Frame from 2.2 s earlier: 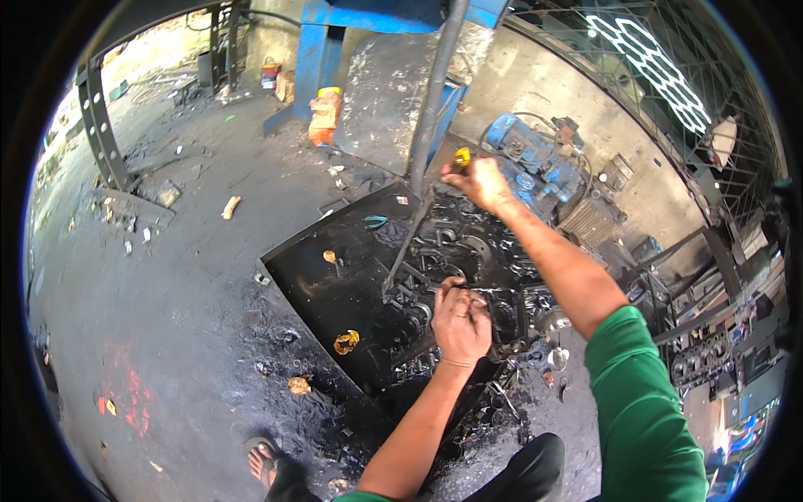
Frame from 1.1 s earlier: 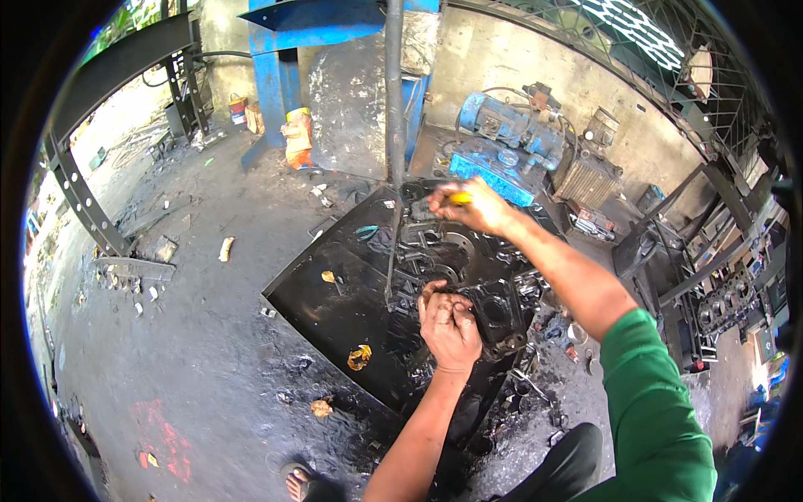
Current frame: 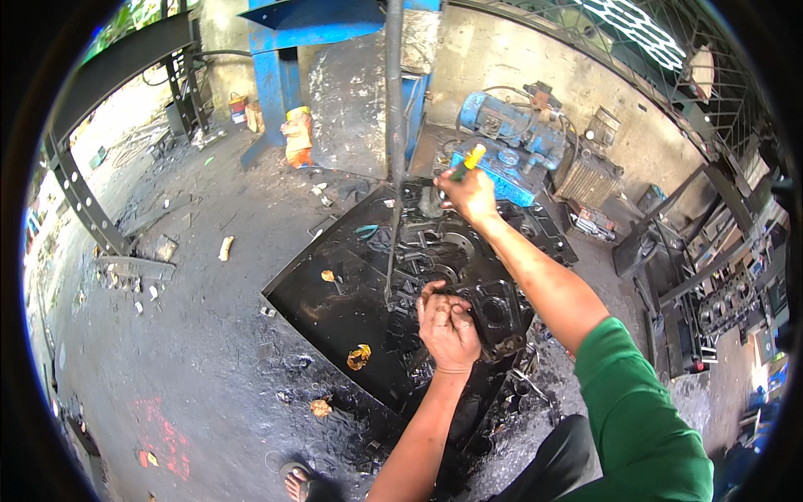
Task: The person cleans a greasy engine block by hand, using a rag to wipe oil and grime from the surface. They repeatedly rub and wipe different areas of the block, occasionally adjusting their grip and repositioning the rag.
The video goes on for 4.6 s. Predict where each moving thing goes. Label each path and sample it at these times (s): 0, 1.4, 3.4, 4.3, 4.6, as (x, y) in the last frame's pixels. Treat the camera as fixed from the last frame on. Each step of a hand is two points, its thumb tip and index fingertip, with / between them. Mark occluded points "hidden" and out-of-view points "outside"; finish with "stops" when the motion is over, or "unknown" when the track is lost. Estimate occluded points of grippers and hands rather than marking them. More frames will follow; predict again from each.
yellow-handled paintbrush: (454, 177) (444, 162) (435, 158) (472, 206) (456, 205)
right hand: (437, 183)/(446, 184) (430, 182)/(445, 180) (429, 176)/(438, 169) (461, 217)/(457, 209) (456, 216)/(453, 208)

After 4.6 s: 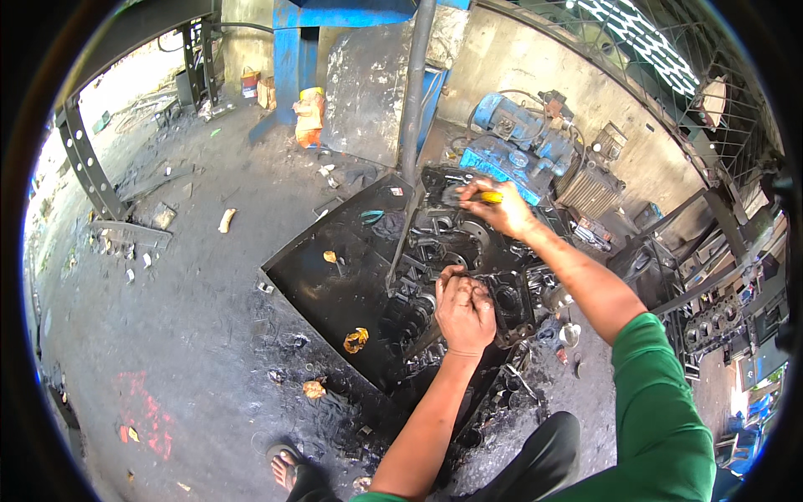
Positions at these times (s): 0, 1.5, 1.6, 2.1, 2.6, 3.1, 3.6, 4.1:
yellow-handled paintbrush: (474, 196) (482, 198) (494, 204) (488, 195) (496, 200) (472, 192) (458, 194) (495, 198)
left hand: (475, 291)/(480, 290) (488, 286)/(484, 282) (491, 285)/(485, 279) (489, 285)/(485, 282) (488, 287)/(484, 283) (483, 290)/(481, 289) (479, 289)/(479, 289) (470, 291)/(476, 290)
right hand: (473, 206)/(471, 198) (483, 204)/(484, 196) (484, 205)/(485, 196) (488, 203)/(490, 194) (494, 204)/(495, 197) (466, 202)/(466, 194) (454, 204)/(454, 196) (485, 208)/(483, 197)

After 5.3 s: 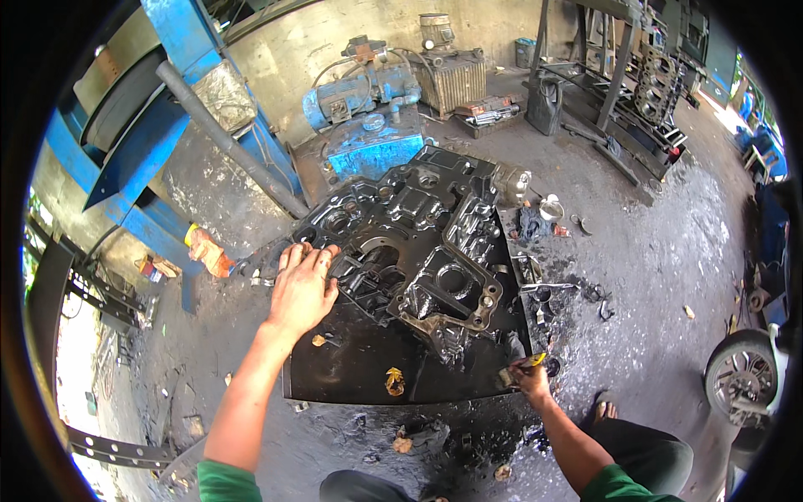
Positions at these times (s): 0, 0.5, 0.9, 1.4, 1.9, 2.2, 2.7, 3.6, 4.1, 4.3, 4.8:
yellow-handled paintbrush: (522, 368) (470, 388) stops
dark greasy rag: (512, 345) (511, 346) (476, 371) (469, 363) (463, 364) (461, 304) (460, 310) (474, 297) (463, 310) (474, 294) (463, 313)
left hand: (330, 280)/(331, 251) (332, 218)/(312, 199) (317, 211)/(302, 194) (319, 202)/(301, 199) (320, 204)/(306, 203) (310, 206)/(300, 204) (304, 207)/(286, 208) (284, 211)/(262, 209) (291, 210)/(267, 208) (288, 211)/(269, 209) (290, 212)/(277, 214)
right hand: (512, 370)/(513, 365) (503, 353)/(515, 343) (476, 373)/(473, 370) (470, 372)/(467, 367) (461, 369)/(458, 364) (462, 320)/(464, 309) (463, 307)/(463, 309) (477, 295)/(480, 299) (457, 311)/(462, 306) (469, 294)/(476, 291) (458, 308)/(463, 308)

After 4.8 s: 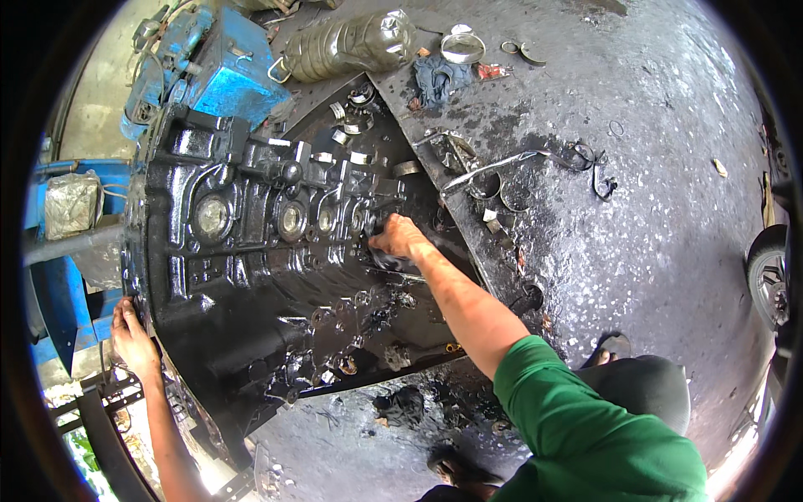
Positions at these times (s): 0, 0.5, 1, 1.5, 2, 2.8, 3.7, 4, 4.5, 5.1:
dark greasy rag: (384, 248) (375, 219) (370, 244) (366, 262) (398, 293) (386, 205) (357, 194) (407, 187) (325, 173) (347, 203)
right hand: (372, 247)/(385, 237) (368, 223)/(385, 205) (365, 244)/(374, 230) (372, 261)/(366, 251) (360, 262)/(378, 270) (379, 155)/(388, 174) (354, 208)/(357, 183) (365, 195)/(369, 191) (323, 181)/(328, 156) (345, 222)/(355, 198)

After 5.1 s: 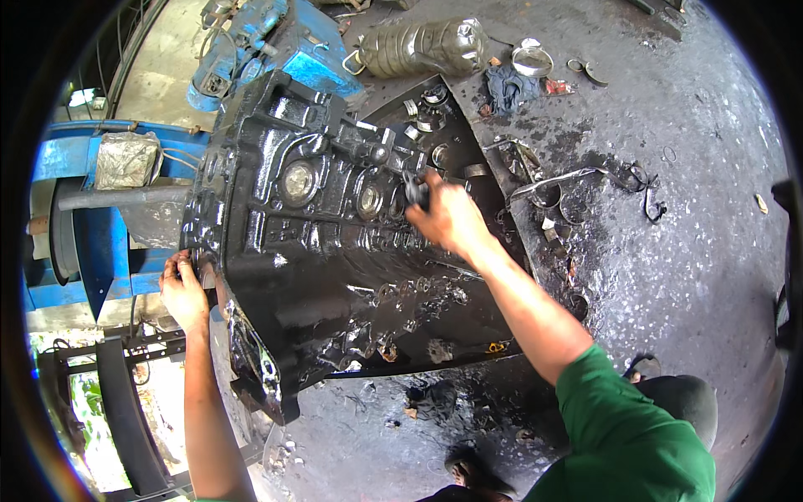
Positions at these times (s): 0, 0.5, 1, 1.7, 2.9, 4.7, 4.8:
dark greasy rag: (418, 193) (414, 260) (408, 251) (424, 266) (384, 270) (410, 254) (430, 276)
right hand: (414, 211)/(425, 190) (402, 259)/(411, 261) (403, 260)/(403, 248) (419, 270)/(409, 263) (363, 273)/(366, 260) (404, 256)/(405, 252) (421, 262)/(423, 263)

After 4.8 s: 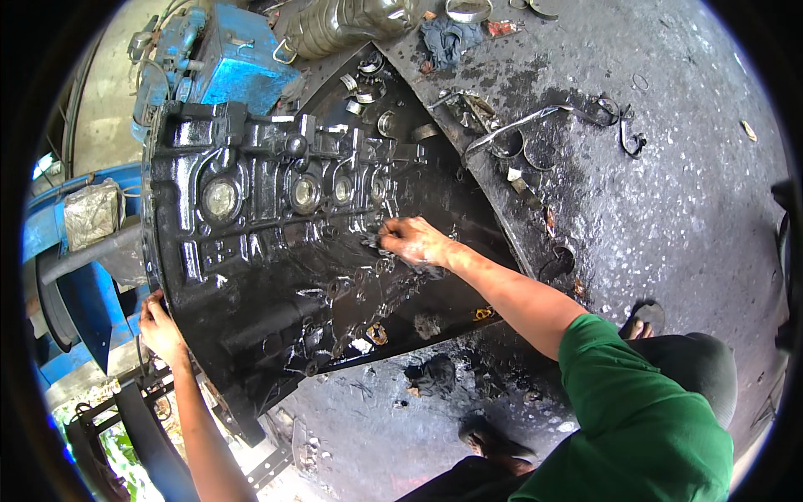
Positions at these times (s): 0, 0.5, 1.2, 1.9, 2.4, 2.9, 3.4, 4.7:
dark greasy rag: (399, 252) (405, 253) (404, 234) (352, 211) (292, 215) (285, 142) (325, 148) (280, 117)
left hand: (148, 299)/(155, 295) (146, 298)/(152, 295) (155, 286)/(161, 284) (158, 286)/(163, 284) (158, 283)/(161, 282) (161, 288)/(166, 287) (161, 285)/(165, 288) (157, 292)/(165, 290)
right hand: (386, 240)/(389, 240) (414, 239)/(403, 242) (392, 225)/(409, 222) (353, 223)/(357, 206) (293, 209)/(308, 203) (275, 142)/(297, 116) (309, 118)/(339, 123) (283, 124)/(288, 109)

